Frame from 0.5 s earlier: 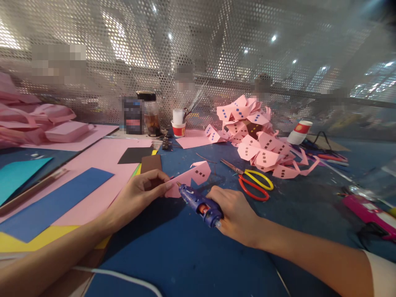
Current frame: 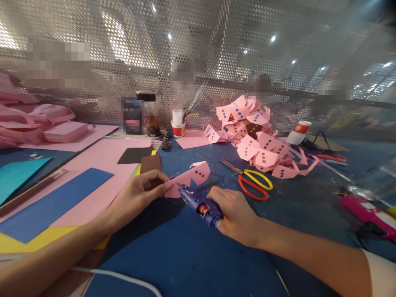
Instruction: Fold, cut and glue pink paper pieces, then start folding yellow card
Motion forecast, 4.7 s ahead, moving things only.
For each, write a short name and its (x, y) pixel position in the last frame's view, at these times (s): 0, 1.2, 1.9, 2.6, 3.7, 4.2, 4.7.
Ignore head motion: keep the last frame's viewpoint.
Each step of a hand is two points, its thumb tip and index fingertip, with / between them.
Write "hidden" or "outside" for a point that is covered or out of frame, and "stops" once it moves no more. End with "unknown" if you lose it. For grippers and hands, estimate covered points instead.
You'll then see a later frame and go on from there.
blue hot glue gun: (202, 207) (203, 207) (202, 208) (206, 204) (222, 173) (214, 173) (212, 174)
pink paper piece with dark dots: (187, 177) (187, 177) (187, 178) (186, 175) (160, 153) stops
left hand: (175, 183)/(171, 189) (173, 184)/(170, 189) (174, 184)/(170, 190) (172, 182)/(168, 188) (144, 160)/(143, 165) (142, 160)/(141, 165) (145, 161)/(143, 166)
right hand: (210, 209)/(210, 209) (212, 210)/(213, 211) (211, 210)/(212, 211) (212, 211)/(212, 208) (217, 183)/(220, 186) (210, 183)/(213, 185) (209, 184)/(212, 186)

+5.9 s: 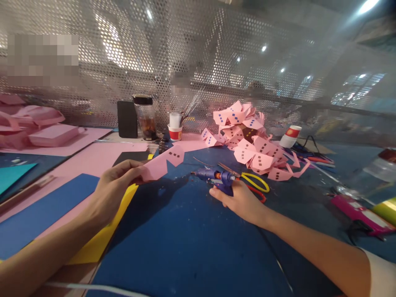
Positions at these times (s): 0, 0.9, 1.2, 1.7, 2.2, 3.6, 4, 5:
blue hot glue gun: (217, 178) (208, 194) (205, 197) (206, 197) (204, 201) (202, 211) stops
pink paper piece with dark dots: (163, 161) (182, 179) (184, 181) stops
left hand: (147, 168)/(146, 171) (167, 184)/(166, 191) stops
right hand: (212, 190)/(217, 195) (202, 208)/(211, 214) (201, 210)/(210, 213) (201, 211)/(210, 213) (203, 213)/(213, 213) (207, 220)/(208, 216) stops

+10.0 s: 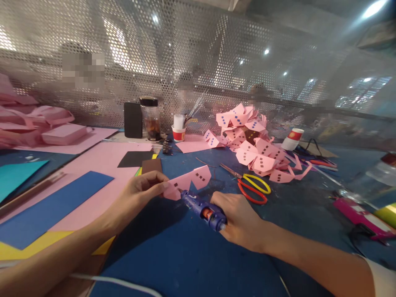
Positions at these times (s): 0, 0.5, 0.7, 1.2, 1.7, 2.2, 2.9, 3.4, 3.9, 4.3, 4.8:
blue hot glue gun: (205, 211) (209, 202) (211, 198) (222, 181) (223, 172) (208, 156) (196, 160) (200, 157) (206, 178) (195, 196) (193, 202)
pink paper piece with dark dots: (187, 181) (186, 179) (186, 178) (178, 166) (153, 152) (145, 151) (146, 152) (148, 153) (164, 163) (169, 167) (171, 169)
left hand: (172, 181)/(170, 190) (170, 182)/(168, 190) (170, 180)/(168, 190) (162, 173)/(160, 181) (137, 162)/(136, 166) (132, 160)/(132, 163) (131, 161)/(133, 164) (133, 162)/(133, 166) (147, 168)/(148, 173) (151, 172)/(152, 178) (153, 174)/(154, 180)
right hand: (214, 216)/(217, 216) (208, 213)/(217, 213) (207, 209)/(217, 213) (215, 195)/(217, 201) (217, 183)/(220, 189) (203, 166)/(209, 174) (193, 169)/(201, 176) (196, 168)/(202, 175) (197, 192)/(206, 199) (194, 208)/(201, 206) (198, 210)/(196, 205)

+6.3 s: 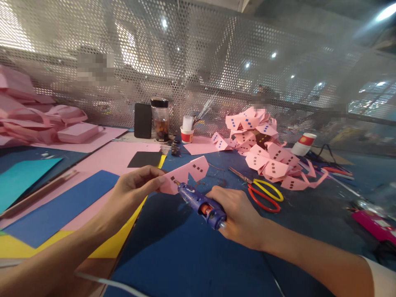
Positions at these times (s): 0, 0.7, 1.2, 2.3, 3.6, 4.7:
blue hot glue gun: (203, 207) (204, 208) (205, 207) (204, 209) (203, 209) (212, 194)
right hand: (211, 212)/(208, 210) (212, 213)/(208, 210) (210, 212)/(211, 211) (213, 212)/(213, 212) (213, 212)/(216, 214) (208, 205)/(221, 209)

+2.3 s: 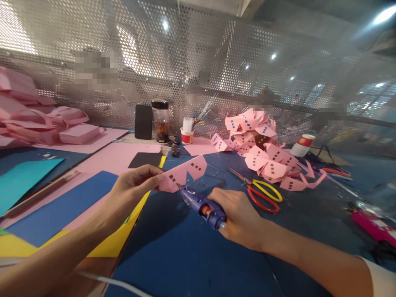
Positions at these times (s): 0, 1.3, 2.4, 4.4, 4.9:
blue hot glue gun: (204, 209) (202, 209) (212, 194) (220, 189) (217, 189)
right hand: (212, 212)/(213, 212) (212, 212)/(216, 214) (208, 205)/(220, 209) (219, 200)/(223, 205) (216, 200)/(219, 204)

